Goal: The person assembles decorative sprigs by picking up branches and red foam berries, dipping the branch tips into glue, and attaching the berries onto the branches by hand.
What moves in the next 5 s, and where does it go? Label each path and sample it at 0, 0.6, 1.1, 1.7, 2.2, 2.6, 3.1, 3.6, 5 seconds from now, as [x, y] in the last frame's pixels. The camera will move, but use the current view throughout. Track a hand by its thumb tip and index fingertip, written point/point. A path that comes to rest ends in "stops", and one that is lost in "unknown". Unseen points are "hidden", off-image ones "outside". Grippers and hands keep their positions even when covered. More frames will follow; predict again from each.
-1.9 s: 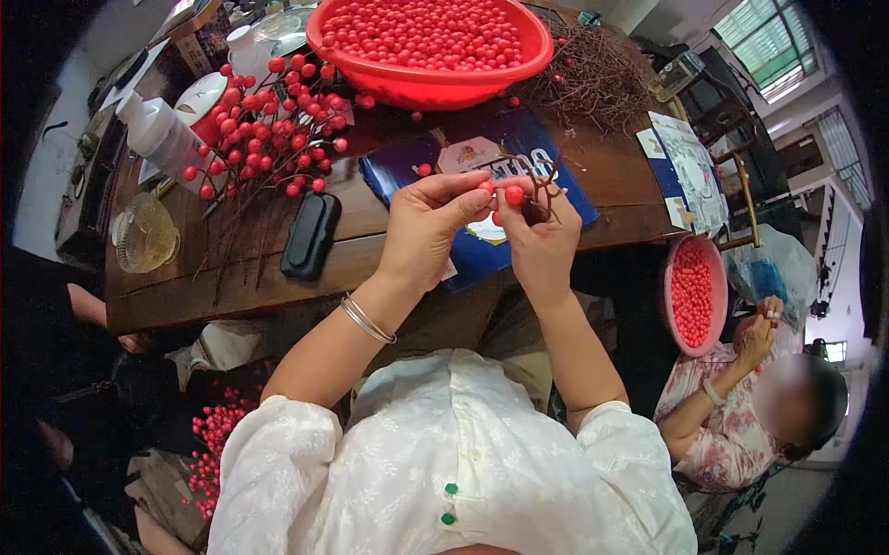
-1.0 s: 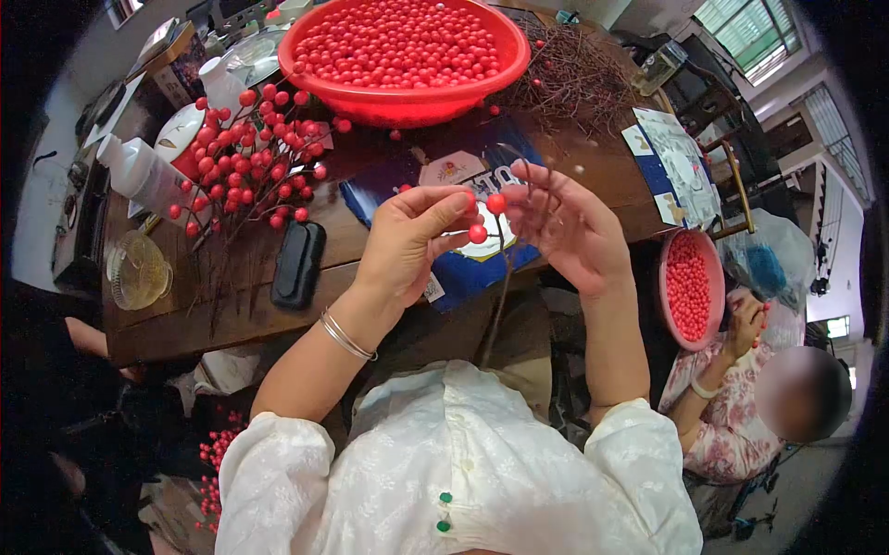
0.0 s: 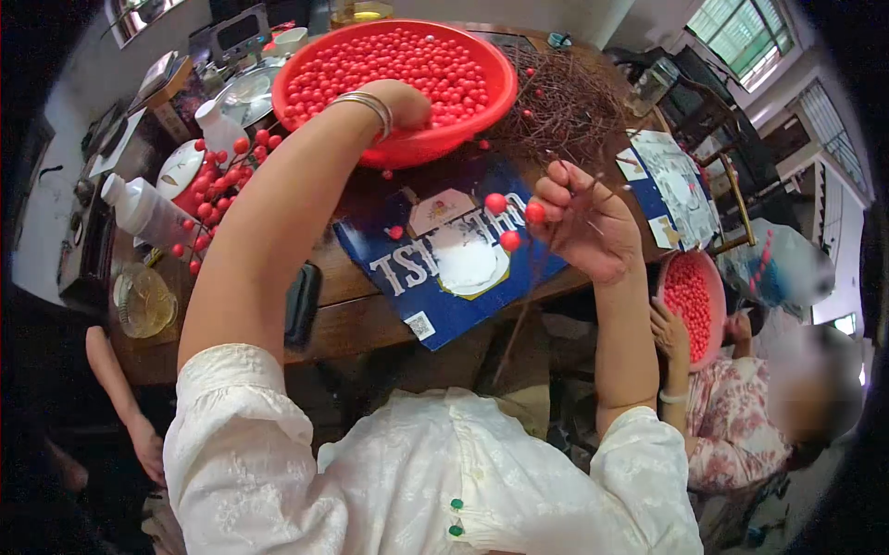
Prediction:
brown branch with red berries: [550, 233] [549, 253] [530, 291] [492, 314] [483, 318] [481, 313] [474, 318] [508, 280] [512, 307]
red foam berry: hidden hidden [431, 219] [448, 244] [463, 256] [471, 261] [469, 266] [470, 247] [458, 260]
red foam berry: hidden hidden [430, 242] [451, 263] hidden hidden hidden hidden [469, 227]
left hand: [462, 102]/[463, 107] [428, 54]/[442, 61] [422, 201]/[447, 214] [439, 245]/[466, 247] [459, 265]/[481, 254] [467, 277]/[484, 257] [462, 282]/[478, 264] [466, 256]/[471, 261] [463, 240]/[470, 215]
right hand: [573, 169]/[560, 173] [568, 182]/[555, 185] [518, 260]/[509, 256] [491, 281]/[484, 277] [495, 286]/[489, 279] [496, 288]/[491, 275] [488, 288]/[485, 278] [509, 255]/[489, 244] [500, 242]/[495, 249]

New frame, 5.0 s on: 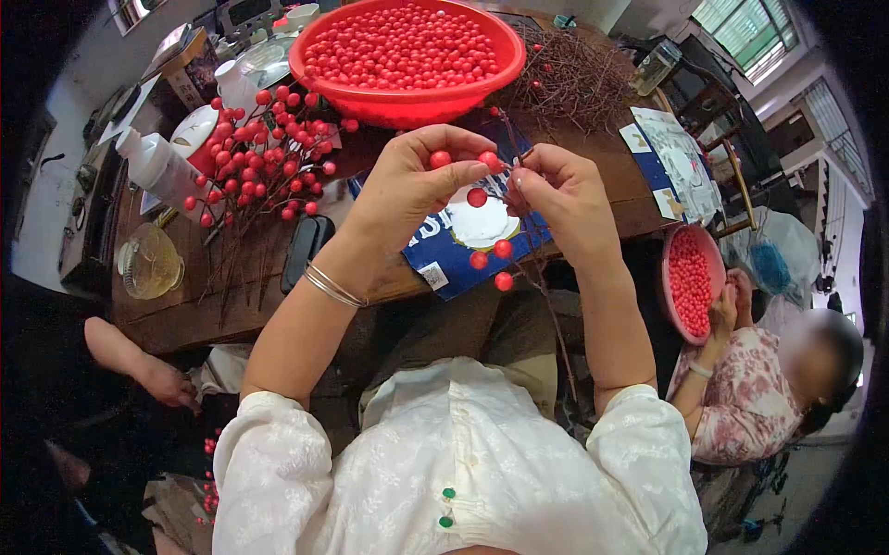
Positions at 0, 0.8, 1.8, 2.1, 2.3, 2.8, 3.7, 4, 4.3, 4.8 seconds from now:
brown branch with red berries: [529, 243] [530, 247] [553, 253] [551, 258] [551, 259] [558, 260] [561, 265] [543, 255] [536, 227] [527, 222]
red foam berry: [476, 197] [472, 204] [477, 239] [471, 253] [473, 257] [481, 262] [483, 264] [456, 238] [448, 200] [443, 198]
red foam berry: [489, 162] [494, 174] [487, 192] [477, 204] [478, 208] [481, 211] [483, 214] [464, 182] [450, 147] [455, 149]
red foam berry: [440, 160] [445, 169] [444, 161] [444, 156] [453, 159] [479, 169] [483, 182] [472, 157] [455, 124] [474, 117]
red foam berry: hidden hidden hidden hidden [426, 146] [434, 162] [436, 177] [428, 156] [411, 123] hidden
left hand: [484, 173]/[489, 152] [487, 188]/[493, 169] [446, 157]/[459, 147] [447, 152]/[463, 139] [459, 153]/[476, 140] [465, 168]/[484, 152] [463, 185]/[479, 164] [454, 160]/[473, 139] [440, 125]/[461, 103] [449, 116]/[464, 122]
right hand: [517, 179]/[512, 186] [512, 189]/[506, 196] [503, 176]/[495, 167] [489, 182]/[480, 182] [488, 186]/[476, 187] [485, 193]/[470, 187] [485, 199]/[468, 187] [492, 184]/[469, 174] [516, 173]/[482, 166] [503, 190]/[490, 173]

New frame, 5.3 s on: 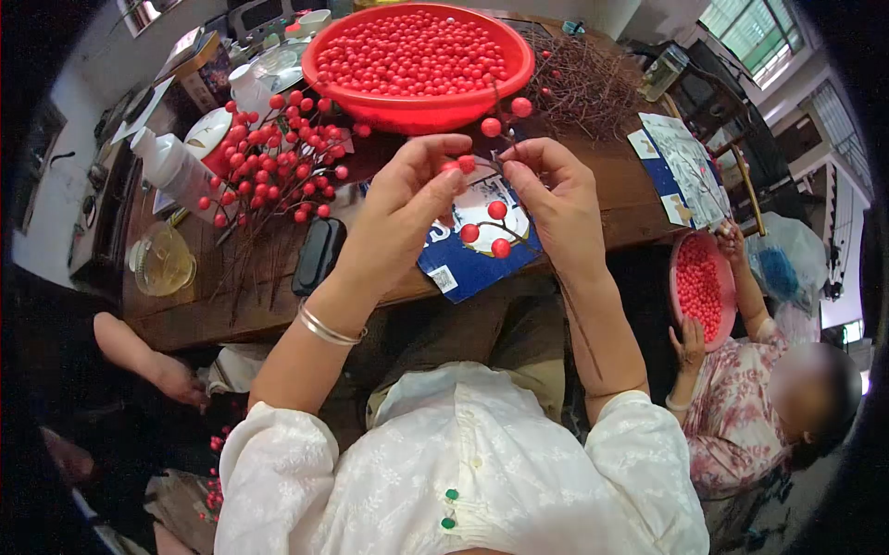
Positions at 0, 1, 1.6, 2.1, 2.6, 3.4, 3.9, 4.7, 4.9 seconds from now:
brown branch with red berries: [528, 208] [517, 212] [515, 215] [531, 216] [554, 198] [573, 200] [575, 214] [549, 213] [551, 211]
red foam berry: [465, 164] hidden hidden hidden [501, 174] [522, 171] [515, 174] hidden hidden
red foam berry: [490, 126] [482, 141] [481, 145] [484, 148] [519, 139] [544, 140] [539, 141] hidden hidden
red foam berry: [521, 107] [505, 117] [505, 122] [508, 123] [545, 118] [569, 124] [563, 127] [540, 127] [544, 126]
red foam berry: hidden [472, 165] [481, 171] [487, 168] [522, 157] [547, 155] [544, 155] hidden hidden
left hand: [454, 162]/[468, 161] [466, 172]/[469, 157] [478, 181]/[480, 163] [484, 178]/[481, 164] [420, 44]/[421, 42] [435, 82]/[432, 91] [432, 58]/[443, 56] [501, 140]/[508, 126] [499, 139]/[506, 127]
right hand: [508, 172]/[502, 160] [502, 183]/[502, 182] [501, 187]/[505, 180] [513, 181]/[511, 177] [545, 172]/[543, 165] [569, 174]/[565, 167] [565, 174]/[562, 169] [535, 167]/[531, 159] [532, 168]/[527, 161]

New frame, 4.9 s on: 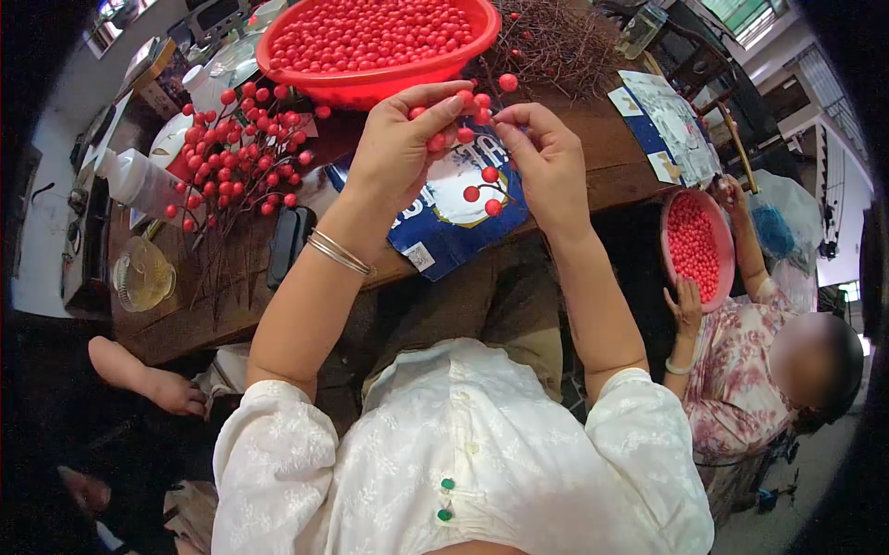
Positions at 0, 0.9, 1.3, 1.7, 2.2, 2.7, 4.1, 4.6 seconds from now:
brown branch with red berries: [525, 173] [507, 178] [506, 180] [505, 185] [493, 181] [524, 160] [525, 119] [546, 123]
red foam berry: [508, 83] [488, 91] [490, 93] [486, 95] hidden hidden hidden hidden
red foam berry: [464, 99] [466, 112] [471, 118] [471, 124] [456, 100] [480, 80] hidden hidden
red foam berry: hidden hidden hidden hidden hidden [386, 137] [447, 139] [435, 143]
left hand: [458, 101]/[467, 88] [461, 121]/[464, 102] [465, 127]/[466, 109] [466, 132]/[468, 116] [455, 106]/[457, 85] [391, 82]/[404, 74] [442, 91]/[458, 112] [437, 123]/[445, 131]
right hand: [500, 129]/[493, 122] [486, 140]/[483, 141] [486, 139]/[482, 141] [485, 140]/[479, 140] [487, 156]/[483, 130] [526, 124]/[518, 107] [503, 133]/[519, 87] [553, 131]/[545, 114]

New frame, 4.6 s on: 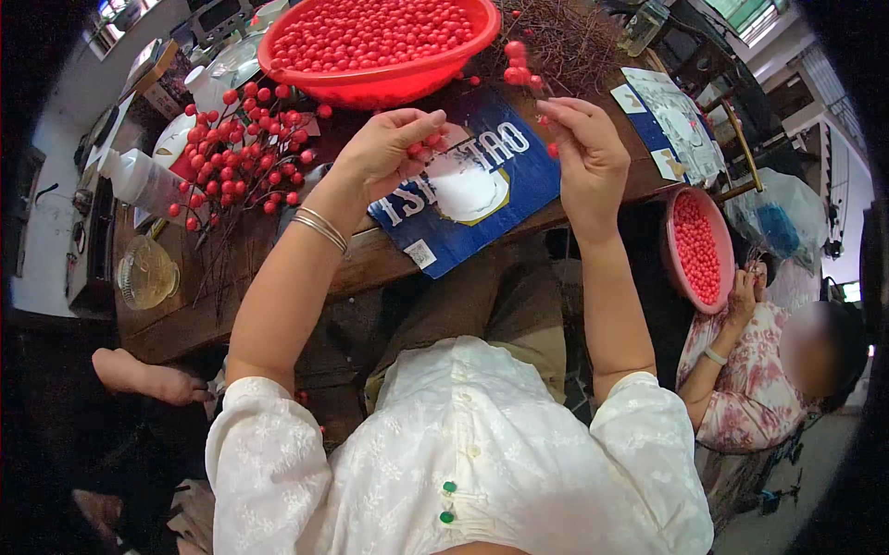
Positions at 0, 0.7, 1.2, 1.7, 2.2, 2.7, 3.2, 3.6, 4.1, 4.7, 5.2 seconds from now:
brown branch with red berries: [546, 118] [549, 129] [549, 127] [538, 124] [522, 127] [511, 127] [499, 126] [501, 127] [574, 153] [566, 154] [580, 133]
red foam berry: hidden hidden hidden hidden hidden hidden hidden hidden [505, 100] [503, 96] [524, 86]
red foam berry: [435, 140] [454, 139] [466, 149] [462, 140] [479, 132] [475, 137] [478, 144] [483, 142] [594, 114] [589, 112] [598, 122]
red foam berry: hidden hidden hidden hidden hidden hidden hidden hidden [431, 159] [466, 146] [491, 138]
left hand: [436, 120]/[445, 128] [461, 151]/[469, 147] [461, 165]/[473, 156] [473, 154]/[476, 154] [469, 132]/[480, 126] [464, 137]/[468, 126] [466, 145]/[469, 133] [474, 147]/[476, 134] [438, 128]/[444, 162] [490, 139]/[500, 147] [486, 143]/[491, 137]
right hand: [553, 126]/[544, 108] [553, 140]/[546, 121] [549, 142]/[546, 127] [540, 137]/[534, 121] [518, 149]/[517, 131] unknown

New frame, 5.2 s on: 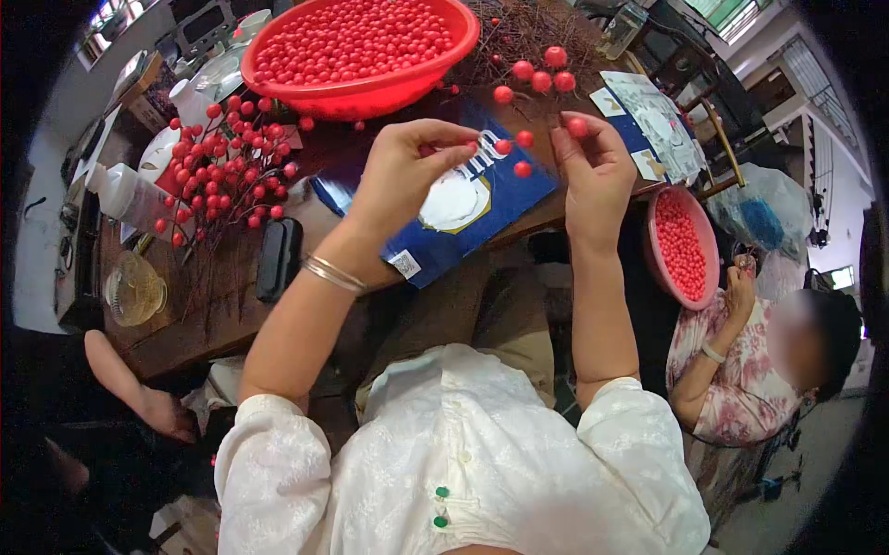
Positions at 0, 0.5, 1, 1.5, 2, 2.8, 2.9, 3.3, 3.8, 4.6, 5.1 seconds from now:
brown branch with red berries: [558, 139] [573, 144] [551, 140] [526, 134] [525, 135] [510, 143] [514, 144] [538, 151] [500, 187] [524, 229] [574, 227]
red foam berry: [503, 94] [532, 100] [514, 92] hidden hidden hidden hidden [471, 110] hidden hidden hidden
red foam berry: [576, 128] [587, 135] [564, 132] [540, 129] [541, 133] [526, 139] [533, 139] [563, 134] [531, 179] [558, 237] hidden
red foam berry: [471, 147] [475, 137] [479, 126] [498, 119] [497, 122] [494, 137] [497, 138] [525, 136] hidden hidden hidden
left hand: [466, 152]/[471, 147] [455, 174]/[460, 170] [468, 134]/[482, 120] [487, 127]/[497, 114] [490, 130]/[498, 116] [488, 145]/[491, 134] [487, 145]/[491, 135] [455, 136]/[460, 132] [470, 153]/[475, 156] [510, 206]/[516, 207] [419, 151]/[438, 147]
right hand: [552, 137]/[556, 122] [574, 144]/[577, 129] [558, 139]/[563, 129] [522, 140]/[527, 136] [519, 144]/[525, 136] [511, 149]/[511, 143] [511, 151]/[511, 141] [534, 149]/[535, 132] [521, 182]/[504, 158] [531, 163]/[507, 141] [560, 192]/[550, 183]

